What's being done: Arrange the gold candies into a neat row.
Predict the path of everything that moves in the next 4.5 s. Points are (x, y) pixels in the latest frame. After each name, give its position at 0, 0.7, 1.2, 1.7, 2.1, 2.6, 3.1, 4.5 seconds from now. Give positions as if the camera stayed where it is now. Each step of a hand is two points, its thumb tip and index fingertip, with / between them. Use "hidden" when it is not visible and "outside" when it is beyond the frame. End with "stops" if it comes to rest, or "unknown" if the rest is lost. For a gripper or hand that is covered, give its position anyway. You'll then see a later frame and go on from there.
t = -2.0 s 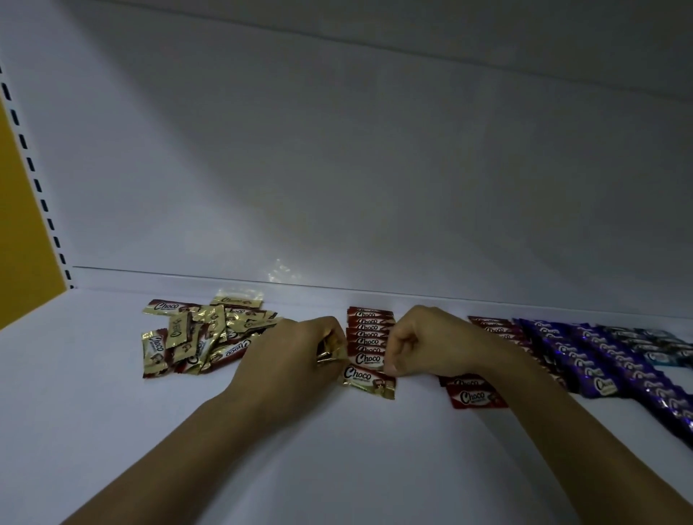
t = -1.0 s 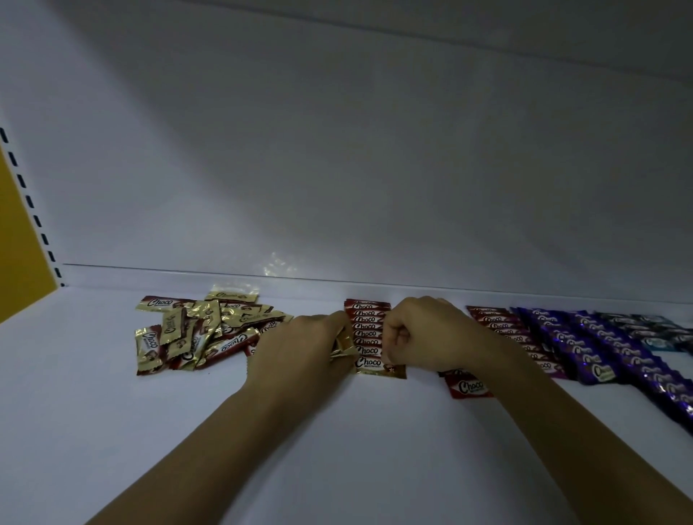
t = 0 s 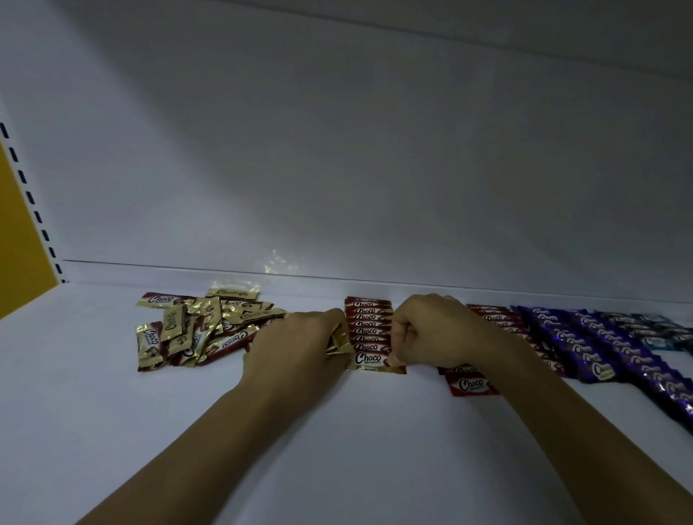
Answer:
small handful of gold candies: (339, 341) (276, 296) (307, 295) (282, 295) (294, 296) (305, 302) (301, 306) hidden
gold and red Choco candy: hidden (297, 323) (360, 287) (394, 312) (379, 374) (374, 367) stops
gold and red Choco candy: hidden hidden hidden hidden (301, 283) (318, 295) (349, 306) (376, 377)
left hand: (350, 341)/(344, 332) (264, 240)/(283, 265) (345, 287)/(346, 308) (295, 278)/(310, 292) (305, 279)/(314, 278) (324, 290)/(323, 306) (348, 298)/(332, 307) (347, 301)/(361, 286)
right hand: (381, 359)/(388, 352) (286, 342)/(300, 341) (367, 291)/(360, 294) (399, 316)/(391, 316) (375, 363)/(373, 360) (370, 354)/(368, 351) (376, 294)/(360, 304) (360, 317)/(361, 304)

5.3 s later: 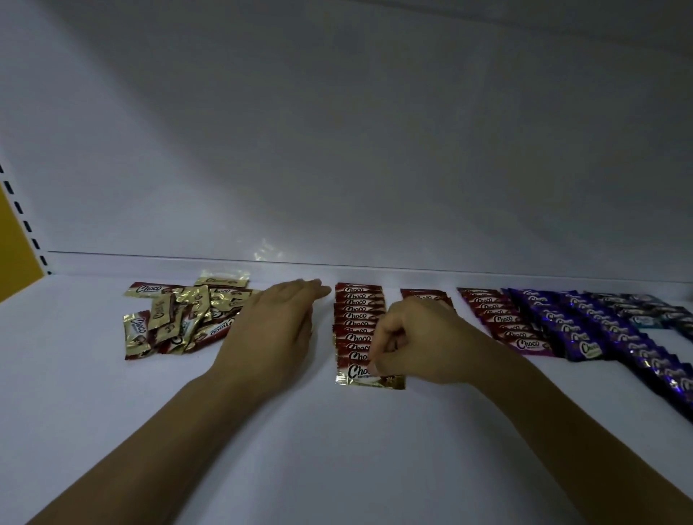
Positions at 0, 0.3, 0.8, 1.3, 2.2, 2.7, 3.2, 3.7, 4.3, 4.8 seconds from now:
large handful of gold candies: (189, 316) (189, 316) (189, 316) (193, 312) (108, 297) (177, 355) (182, 379) (190, 347) (218, 383) (226, 380)
gold and red Choco candy: hidden hidden hidden hidden (116, 334) (227, 414) (272, 277) (309, 338) (363, 434) (358, 412)
gold and red Choco candy: hidden hidden hidden hidden (163, 248) (225, 286) (274, 289) (255, 291) (279, 316) (286, 316)
left hand: (301, 310)/(324, 283) (313, 311)/(323, 285) (300, 324)/(275, 268) (242, 304)/(239, 279) (212, 252)/(227, 262) (260, 290)/(266, 302) (288, 308)/(297, 316) (261, 286)/(278, 304) (285, 303)/(293, 324) (286, 305)/(294, 321)
right hand: (358, 368)/(359, 363) (366, 361)/(372, 354) (342, 321)/(357, 324) (274, 324)/(284, 323) (216, 314)/(235, 300) (328, 341)/(318, 329) (319, 268)/(333, 277) (348, 327)/(350, 326) (388, 400)/(405, 430) (373, 370)/(373, 373)

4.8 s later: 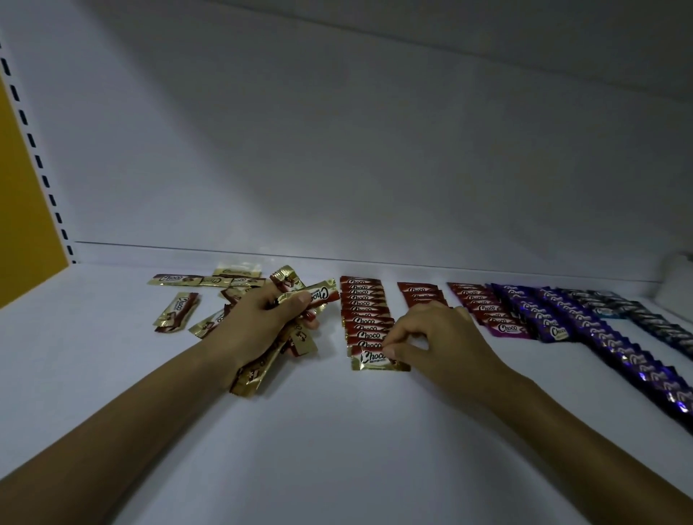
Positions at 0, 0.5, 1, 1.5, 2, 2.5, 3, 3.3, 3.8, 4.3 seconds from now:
large handful of gold candies: (281, 332) (292, 347) (295, 342) (289, 338) (289, 342) (297, 351) (285, 348) stops
gold and red Choco candy: (312, 294) (340, 308) (366, 310) (391, 362) (378, 368) (373, 361) stops
gold and red Choco candy: hidden (311, 286) (313, 285) (300, 285) (302, 288) (329, 302) (378, 326) (395, 388) (375, 374) (379, 374)
left hand: (306, 289)/(311, 303) (329, 304)/(335, 323) (323, 294)/(338, 313) (315, 291)/(323, 305) (317, 295)/(323, 311) (344, 317)/(350, 315) (329, 306)/(330, 307) (324, 305)/(326, 306) (328, 317)/(329, 319) (329, 316)/(331, 319)
right hand: (380, 344)/(380, 347) (355, 320)/(355, 306) (366, 319)/(374, 314) (377, 349)/(378, 337) (356, 354)/(360, 350) (330, 307)/(326, 293) (388, 319)/(399, 303) (409, 397)/(414, 388) (377, 365)/(374, 361) (380, 371)/(374, 353)

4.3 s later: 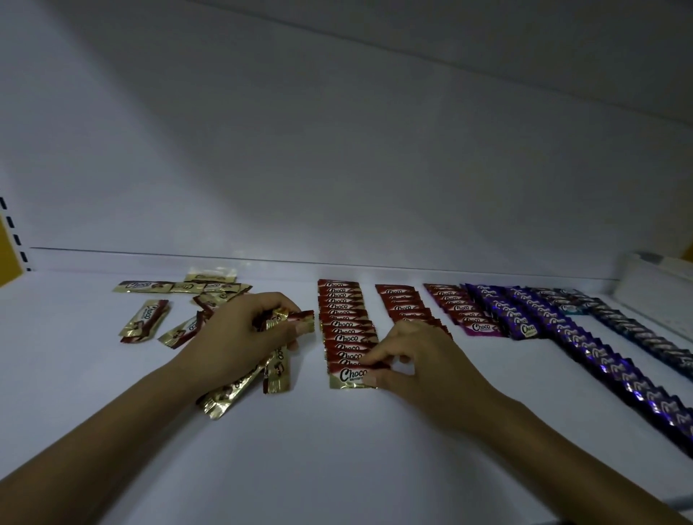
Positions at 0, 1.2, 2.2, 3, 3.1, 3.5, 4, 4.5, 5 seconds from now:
large handful of gold candies: (264, 359) (279, 363) (265, 361) (264, 354) (264, 352) (261, 344) (265, 357) (266, 357) (282, 325)
gold and red Choco candy: (296, 322) (317, 318) (362, 393) (355, 389) (355, 389) (355, 389) (355, 389) (355, 389) hidden
gold and red Choco candy: hidden hidden hidden (318, 320) (328, 319) (355, 437) (366, 397) (359, 396) (360, 395)
left hand: (306, 321)/(308, 324) (333, 333)/(341, 288) (310, 315)/(318, 313) (306, 275)/(313, 286) (303, 279)/(311, 288) (295, 275)/(302, 283) (306, 286)/(308, 297) (307, 286)/(311, 298) (278, 260)/(279, 300)
right hand: (358, 374)/(352, 357) (332, 316)/(332, 326) (365, 385)/(362, 384) (324, 339)/(329, 340) (336, 343)/(342, 344) (389, 459)/(377, 443) (362, 399)/(363, 379) (353, 400)/(357, 377) (294, 342)/(299, 328)

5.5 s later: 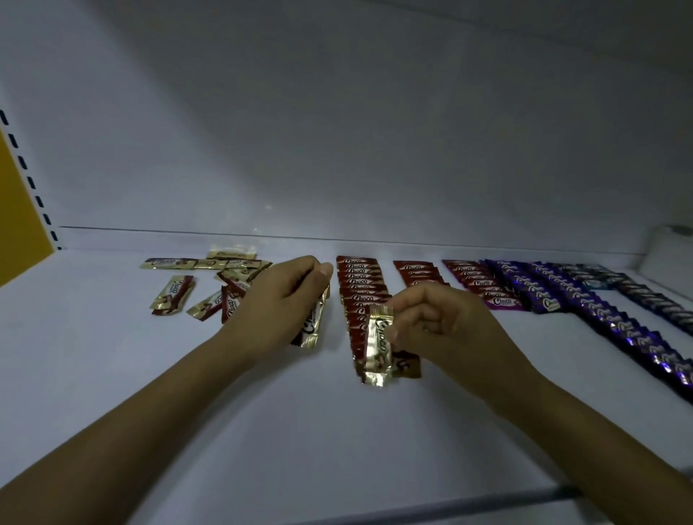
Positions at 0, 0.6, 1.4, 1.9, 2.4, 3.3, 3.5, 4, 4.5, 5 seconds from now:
large handful of gold candies: (312, 323) (310, 326) (327, 323) (326, 322) (313, 292) (290, 339) (291, 339) (293, 309) (266, 266) hidden
gold and red Choco candy: (378, 344) (386, 415) (385, 373) stops
gold and red Choco candy: hidden hidden (329, 325) (331, 326) (373, 275) (396, 408) (392, 394) (389, 388) stops
gold and red Choco candy: hidden hidden hidden hidden hidden hidden hidden (289, 327) (271, 294) (380, 264)
gold and red Choco candy: hidden hidden hidden hidden hidden hidden hidden (296, 295) (267, 257) (306, 301)
left hand: (326, 260)/(308, 297) (332, 268)/(325, 299) (338, 268)/(336, 295) (352, 272)/(350, 285) (347, 275)/(337, 284) (319, 283)/(328, 287) (318, 281)/(326, 286) (301, 274)/(319, 258) (265, 239)/(281, 213) (317, 244)/(342, 275)
right hand: (391, 329)/(385, 314) (400, 408)/(391, 394) (383, 344)/(386, 335) (359, 313)/(359, 316) (389, 261)/(384, 276) (387, 382)/(389, 390) (387, 368)/(389, 375) (378, 348)/(380, 346) (276, 296)/(282, 277) (384, 259)/(373, 269)

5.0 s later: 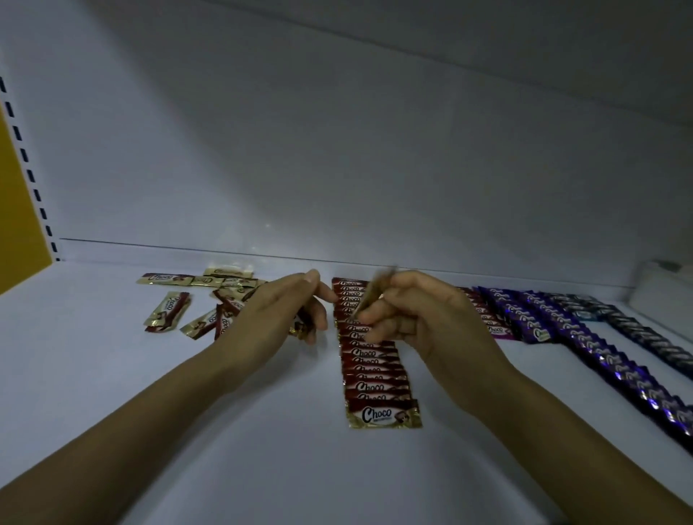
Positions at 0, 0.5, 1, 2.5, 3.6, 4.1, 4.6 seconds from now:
gold and red Choco candy: (374, 292) (393, 448) (380, 430) (376, 427) hidden hidden hidden
gold and red Choco candy: (300, 325) (304, 330) (308, 325) (387, 447) hidden hidden hidden
small heap of gold candies: (217, 297) (217, 297) (217, 297) (217, 297) (236, 297) (228, 288) (236, 294)
left hand: (313, 270)/(336, 300) (325, 326)/(337, 317) (304, 326)/(331, 321) (349, 332)/(344, 319) (269, 321)/(218, 255) (256, 299)/(207, 237) (261, 301)/(204, 240)
right hand: (377, 288)/(366, 297) (387, 436)/(384, 432) (369, 416)/(367, 410) (396, 434)/(391, 429) (271, 283)/(277, 284) (228, 261)/(225, 265) (257, 284)/(253, 281)

